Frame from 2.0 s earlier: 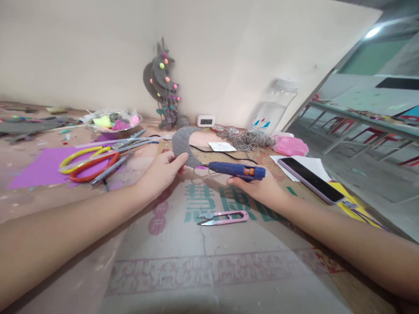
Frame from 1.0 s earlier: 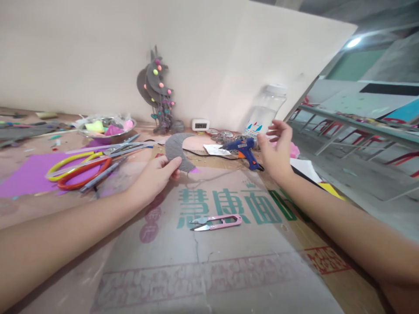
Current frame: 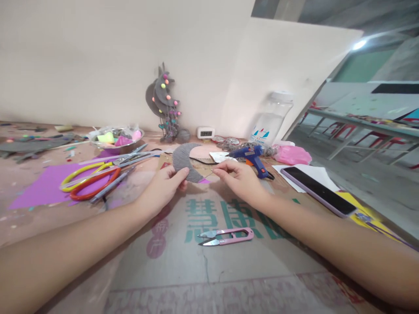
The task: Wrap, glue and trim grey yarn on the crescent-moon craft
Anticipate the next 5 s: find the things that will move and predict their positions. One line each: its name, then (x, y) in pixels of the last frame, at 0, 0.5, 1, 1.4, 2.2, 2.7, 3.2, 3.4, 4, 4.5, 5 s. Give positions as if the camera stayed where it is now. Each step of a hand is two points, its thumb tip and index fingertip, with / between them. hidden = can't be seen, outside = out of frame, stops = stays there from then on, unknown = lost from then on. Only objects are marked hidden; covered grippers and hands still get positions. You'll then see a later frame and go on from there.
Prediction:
grey yarn-wrapped crescent moon: (181, 158) (184, 161) (184, 168) (185, 163) (187, 162) (187, 161) (187, 160) (188, 158) (185, 159) (189, 159) (197, 168)
grey yarn strand: (208, 175) (211, 175) (207, 177) (210, 175) (207, 182) (207, 182) (213, 174) (214, 176) (214, 183) (213, 183) hidden
left hand: (191, 169)/(186, 183) (191, 171)/(187, 183) (194, 173)/(190, 162) (204, 187)/(193, 172) (199, 187)/(192, 176) (197, 186)/(193, 178) (188, 168)/(189, 182) (187, 168)/(189, 182) (188, 168)/(191, 179) (195, 174)/(199, 183) (204, 185)/(210, 192)
right hand: (215, 169)/(215, 173) (219, 166)/(214, 161) (214, 177)/(210, 170) (217, 167)/(213, 169) (210, 179)/(208, 183) (210, 178)/(212, 184) (220, 165)/(218, 170) (212, 177)/(204, 176) (218, 169)/(219, 175) (215, 171)/(214, 177) (206, 181)/(212, 189)

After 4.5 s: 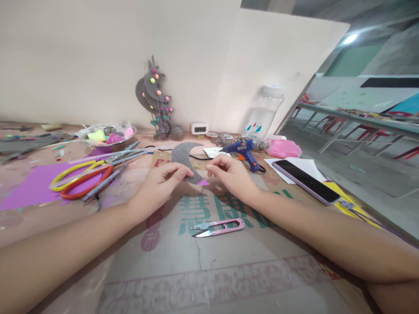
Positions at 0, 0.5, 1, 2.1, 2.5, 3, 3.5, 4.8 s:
grey yarn-wrapped crescent moon: (181, 154) (190, 163) (203, 149) (196, 156) (195, 159) (196, 158) (195, 162) (183, 155)
left hand: (187, 169)/(191, 177) (197, 179)/(202, 185) (188, 170)/(189, 165) (195, 189)/(201, 175) (193, 187)/(199, 177) (195, 187)/(202, 176) (184, 167)/(187, 161) (192, 180)/(191, 167)
right hand: (207, 165)/(207, 172) (198, 175)/(204, 183) (208, 158)/(212, 167) (200, 167)/(203, 174) (199, 169)/(204, 177) (201, 167)/(204, 176) (201, 168)/(205, 176) (206, 169)/(201, 175)

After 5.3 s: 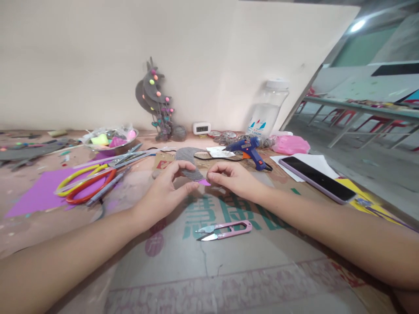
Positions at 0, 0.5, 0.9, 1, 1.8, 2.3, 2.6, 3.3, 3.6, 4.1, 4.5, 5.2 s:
grey yarn-wrapped crescent moon: (185, 158) (184, 157) (184, 157) (184, 157) (187, 159) (205, 155) (203, 157) (203, 158) (202, 156) (202, 158) (200, 157) (195, 162)
left hand: (196, 182)/(194, 171) (196, 181)/(193, 174) (195, 181)/(191, 175) (195, 181)/(192, 175) (184, 167)/(192, 179) (192, 175)/(193, 170) (190, 174)/(192, 173) (189, 176)/(191, 175) (187, 172)/(190, 173) (191, 176)/(192, 178) (188, 172)/(193, 163) (195, 177)/(197, 176)
right hand: (207, 175)/(210, 181) (206, 178)/(210, 183) (208, 172)/(212, 180) (208, 173)/(212, 180) (210, 165)/(204, 173) (209, 165)/(212, 172) (208, 166)/(211, 172) (207, 167)/(209, 172) (206, 167)/(210, 172) (206, 168)/(209, 173) (204, 168)/(208, 173) (203, 171)/(207, 181)

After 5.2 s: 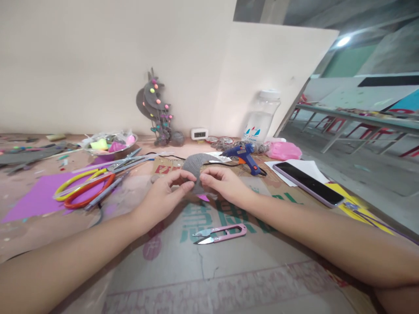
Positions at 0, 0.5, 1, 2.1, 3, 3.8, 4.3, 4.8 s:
grey yarn-wrapped crescent moon: (192, 167) (199, 160) (200, 162) (199, 163) (195, 165) (188, 166) (194, 167) (201, 162)
left hand: (193, 182)/(195, 181) (183, 172)/(188, 183) (187, 178)/(187, 174) (189, 184)/(183, 185) (198, 194)/(201, 175) (193, 184)/(191, 171) (199, 191)/(198, 178) (186, 174)/(187, 171)
right hand: (200, 176)/(204, 186) (202, 173)/(208, 181) (203, 172)/(208, 178) (202, 173)/(207, 180) (200, 177)/(203, 184) (200, 182)/(205, 190) (201, 178)/(207, 188) (207, 168)/(213, 178)

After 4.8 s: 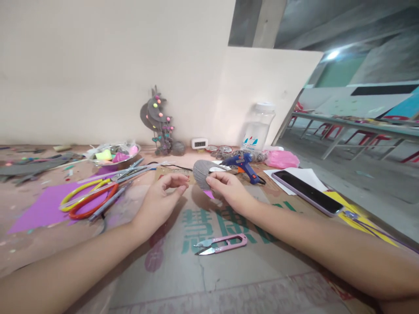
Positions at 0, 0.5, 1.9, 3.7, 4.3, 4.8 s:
grey yarn-wrapped crescent moon: (201, 172) (193, 173) (197, 169) (171, 174) stops
blue hot glue gun: (241, 161) (241, 161) (241, 161) (241, 161) (248, 156) (233, 193)
left hand: (187, 183)/(187, 180) (192, 184)/(192, 187) (192, 185)/(192, 191) (184, 180)/(183, 195) (185, 181)/(183, 197) (184, 182)/(180, 199)
right hand: (206, 178)/(212, 187) (199, 189)/(202, 197) (196, 190)/(193, 182) (258, 155)/(258, 151) (241, 165)/(245, 168) (223, 203)/(226, 202)

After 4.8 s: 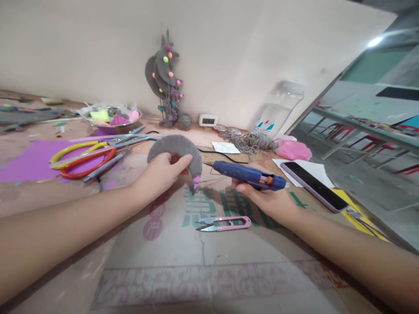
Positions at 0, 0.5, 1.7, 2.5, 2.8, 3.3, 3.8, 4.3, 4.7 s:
blue hot glue gun: (249, 175) (237, 186) (236, 186) (238, 185) (239, 183) (239, 186) (233, 187) (249, 175) (279, 122)
right hand: (234, 185)/(237, 185) (224, 198)/(230, 195) (223, 197)/(230, 195) (226, 193)/(235, 193) (227, 191)/(237, 192) (226, 196)/(236, 195) (223, 197)/(230, 195) (237, 181)/(243, 179) (266, 128)/(260, 133)

